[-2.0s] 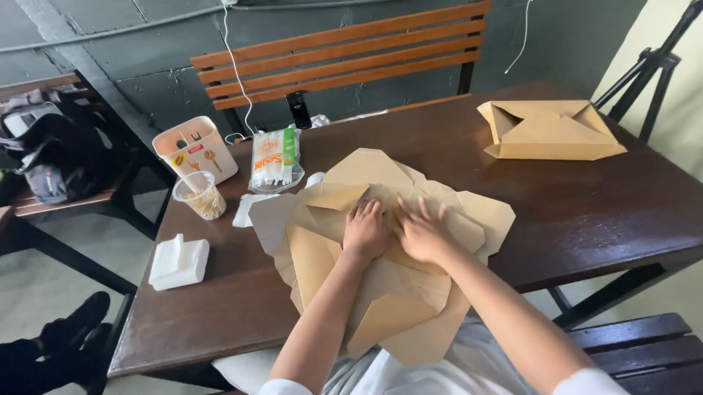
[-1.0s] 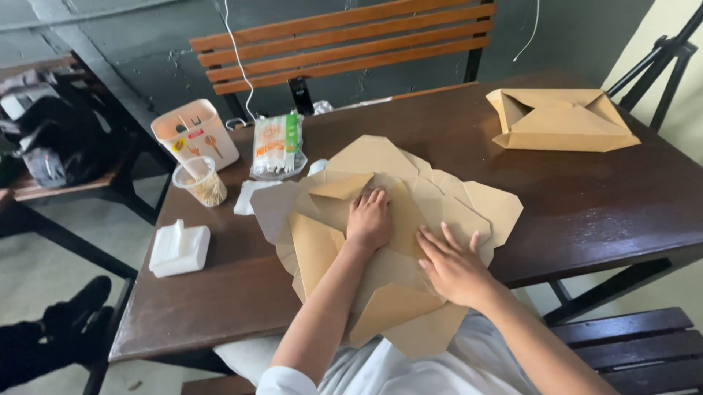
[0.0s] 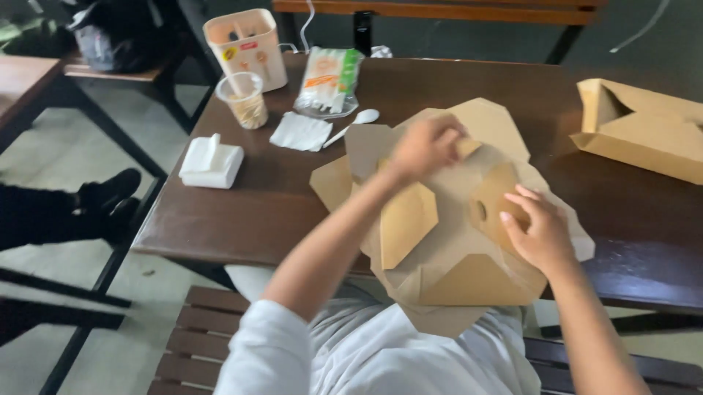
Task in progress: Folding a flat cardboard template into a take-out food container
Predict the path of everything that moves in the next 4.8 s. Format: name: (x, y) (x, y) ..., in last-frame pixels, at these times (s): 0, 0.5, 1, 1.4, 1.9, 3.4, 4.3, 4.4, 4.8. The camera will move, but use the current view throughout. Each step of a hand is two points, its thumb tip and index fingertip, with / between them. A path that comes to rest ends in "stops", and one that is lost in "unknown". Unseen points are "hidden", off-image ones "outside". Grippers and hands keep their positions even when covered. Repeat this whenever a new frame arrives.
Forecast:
stack of flat cardboard templates: (461, 192) (457, 187) (452, 188) (424, 183) stops
white plastic spoon: (353, 126) (353, 126) (335, 135) (346, 145) (300, 149) (283, 194) (280, 194) (276, 191) (270, 187)
left hand: (457, 132)/(465, 133) (377, 196)/(353, 156) (364, 201)/(330, 169) (362, 203)/(332, 173) (288, 189)/(277, 170) (261, 204)/(262, 206) (262, 203)/(261, 206) (258, 201)/(258, 204) (257, 201)/(254, 204)
right hand: (504, 216)/(507, 195) (496, 227)/(512, 171) (343, 127)/(325, 125) (344, 130)/(345, 140) (306, 140)/(300, 149) (248, 101)/(250, 91) unknown

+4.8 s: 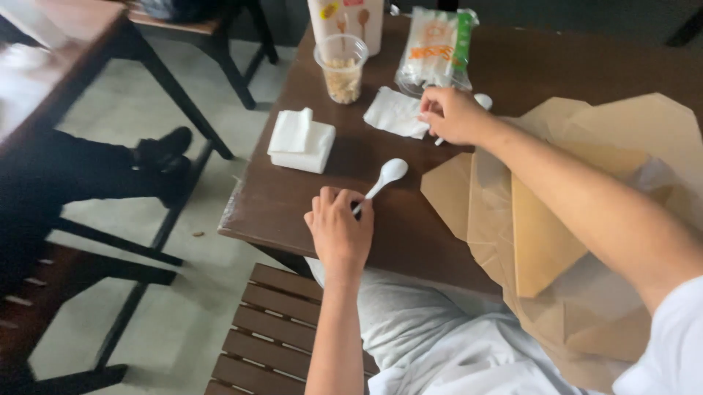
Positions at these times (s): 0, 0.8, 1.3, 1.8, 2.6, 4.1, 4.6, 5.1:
white plastic spoon: (378, 187) (383, 190) (383, 190) (383, 190) (383, 190) (373, 192) (405, 239) (407, 251)
white paper napkin: (397, 113) (400, 144) (413, 183) (411, 234) (404, 226) (410, 231) (410, 231) (411, 224)
wooden toothpick: hidden hidden (435, 192) (440, 237) (424, 249) (404, 258) (404, 258) hidden
left hand: (367, 203)/(362, 206) (394, 208)/(371, 185) (415, 210)/(416, 208) (403, 269)/(410, 266) (415, 278)/(394, 244) (401, 265)/(389, 245) (374, 222)/(378, 209) (414, 281)/(412, 242)
right hand: (422, 118)/(421, 117) (431, 133)/(426, 134) (460, 191)/(454, 192) (464, 232)/(460, 232) (436, 251)/(432, 252) (397, 179)/(381, 177) (449, 232)/(429, 233) (436, 265)/(429, 253)

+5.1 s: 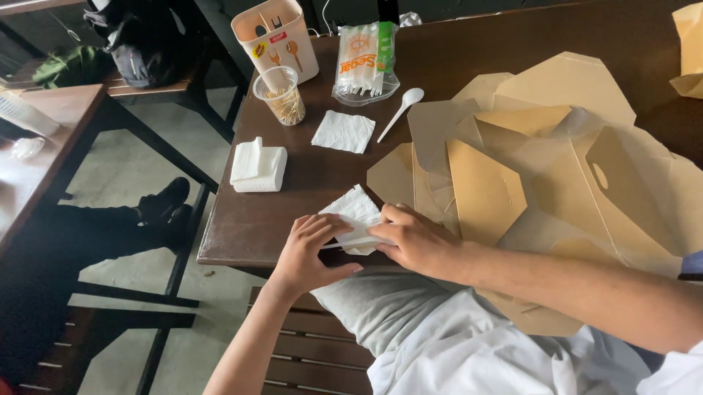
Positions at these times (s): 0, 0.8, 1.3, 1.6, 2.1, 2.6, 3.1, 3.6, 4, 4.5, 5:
white plastic spoon: (355, 241) (357, 247) (358, 249) (363, 260) (364, 262) (363, 265) (368, 266) (375, 267) (374, 262) (376, 265) (387, 264)
white paper napkin: (355, 216) (356, 218) (356, 218) (358, 226) (363, 228) (372, 233) (376, 235) (381, 238) (385, 240) stops
left hand: (360, 266)/(351, 231) (359, 257)/(354, 239) (358, 255)/(354, 250) (358, 263)/(350, 262) (357, 262)/(356, 260) (357, 260)/(354, 260) (357, 260)/(358, 254) (355, 256)/(357, 256) (372, 271)/(362, 252) (372, 263)/(365, 258) (382, 265)/(371, 254)
right hand: (380, 248)/(373, 239) (382, 258)/(375, 241) (381, 256)/(381, 254) (382, 277)/(378, 265) (379, 272)/(369, 266) (378, 281)/(367, 264) (393, 294)/(385, 276) (399, 279)/(389, 277) (390, 299)/(398, 288) (396, 294)/(393, 280) (399, 290)/(401, 266)

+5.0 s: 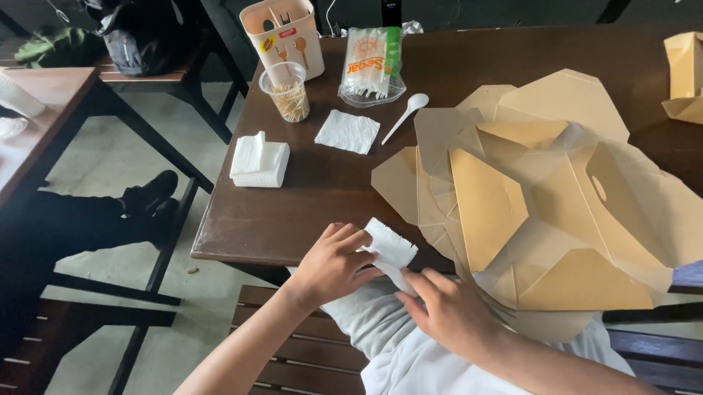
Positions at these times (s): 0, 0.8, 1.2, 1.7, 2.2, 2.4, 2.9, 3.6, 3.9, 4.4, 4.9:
creased cardboard box template: (552, 212) (552, 212) (552, 212) (552, 212) (552, 212) (552, 212) (552, 212) (559, 217) (532, 214) (533, 218) (527, 213)
white plastic spoon: (388, 270) (389, 264) (396, 261) (399, 263) (405, 260) (407, 262) (404, 273) (435, 211) (540, 180) (525, 170) (533, 179)
white paper napkin: (388, 250) (387, 256) (399, 261) (403, 271) (412, 268) (414, 271) (415, 285) (442, 203) (543, 173) (527, 167) (533, 173)
left hand: (384, 271)/(373, 259) (385, 273)/(377, 255) (397, 276)/(388, 247) (399, 277)/(391, 253) (403, 275)/(401, 247) (401, 283)/(403, 250) (402, 272)/(401, 259) (430, 223)/(405, 235) (532, 194)/(502, 207) (506, 190)/(509, 179) (535, 200)/(516, 197)
right hand: (400, 296)/(402, 273) (408, 293)/(412, 288) (412, 294)/(412, 276) (406, 300)/(430, 289) (421, 287)/(423, 278) (425, 288)/(417, 260) (436, 315)/(431, 258) (658, 210)/(657, 171) (658, 203)/(664, 168) (656, 210)/(666, 182) (653, 211)/(663, 183)

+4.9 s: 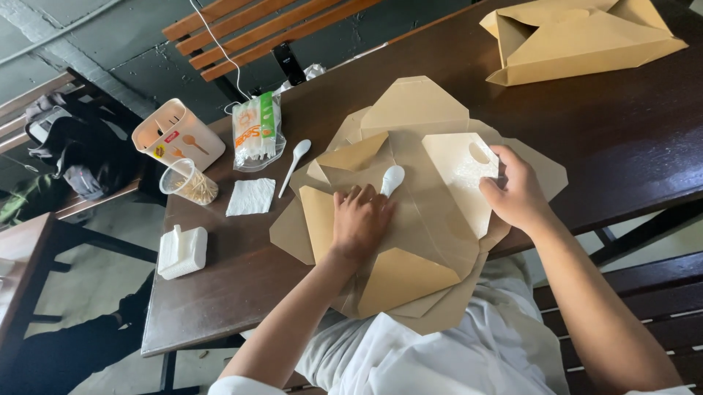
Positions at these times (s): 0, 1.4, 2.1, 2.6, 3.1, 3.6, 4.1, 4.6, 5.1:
creased cardboard box template: (398, 217) (399, 219) (388, 222) (382, 222) (396, 224) (400, 208) (392, 204) (390, 212) (397, 210)
white plastic spoon: (387, 189) (353, 213) stops
white paper napkin: (390, 182) (358, 205) stops
left hand: (396, 206)/(384, 207) (381, 207)/(353, 169) (345, 267)/(308, 227) (334, 268)/(305, 237) (323, 244)/(294, 213) (321, 217)/(297, 187) (313, 226)/(279, 195) (328, 238)/(289, 196) (301, 232)/(303, 211)
right hand: (483, 183)/(485, 155) (475, 184)/(476, 155) (437, 303)/(433, 253) (438, 287)/(449, 276) (461, 277)/(451, 269) (504, 223)/(497, 224) (511, 210)/(477, 183) (470, 233)/(481, 170) (508, 206)/(476, 185)

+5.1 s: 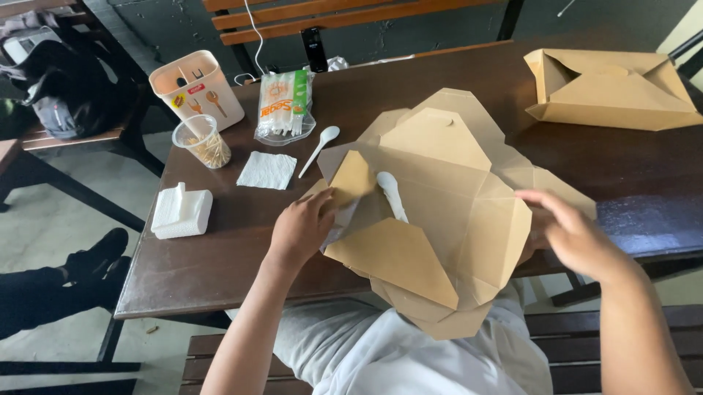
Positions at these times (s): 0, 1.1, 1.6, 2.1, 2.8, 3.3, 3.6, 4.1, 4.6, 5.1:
creased cardboard box template: (423, 208) (408, 237) (405, 238) (400, 234) (402, 224) (417, 232) (416, 227) (418, 224) (414, 220) (414, 205)
left hand: (327, 211)/(332, 190) (329, 189)/(328, 210) (320, 249)/(291, 201) (306, 273)/(305, 278) (325, 262)/(326, 256) (312, 268)/(316, 264) (334, 229)/(304, 213) (314, 241)/(314, 206) (342, 309)/(343, 266) (342, 264)/(333, 239)
right hand: (545, 223)/(512, 198) (438, 325)/(445, 282) (496, 231)/(507, 229) (498, 227)/(500, 220) (495, 226)/(503, 207) (497, 199)/(498, 193) (461, 156)/(463, 140) (523, 307)/(537, 211) (512, 302)/(499, 273) (506, 261)/(509, 262)

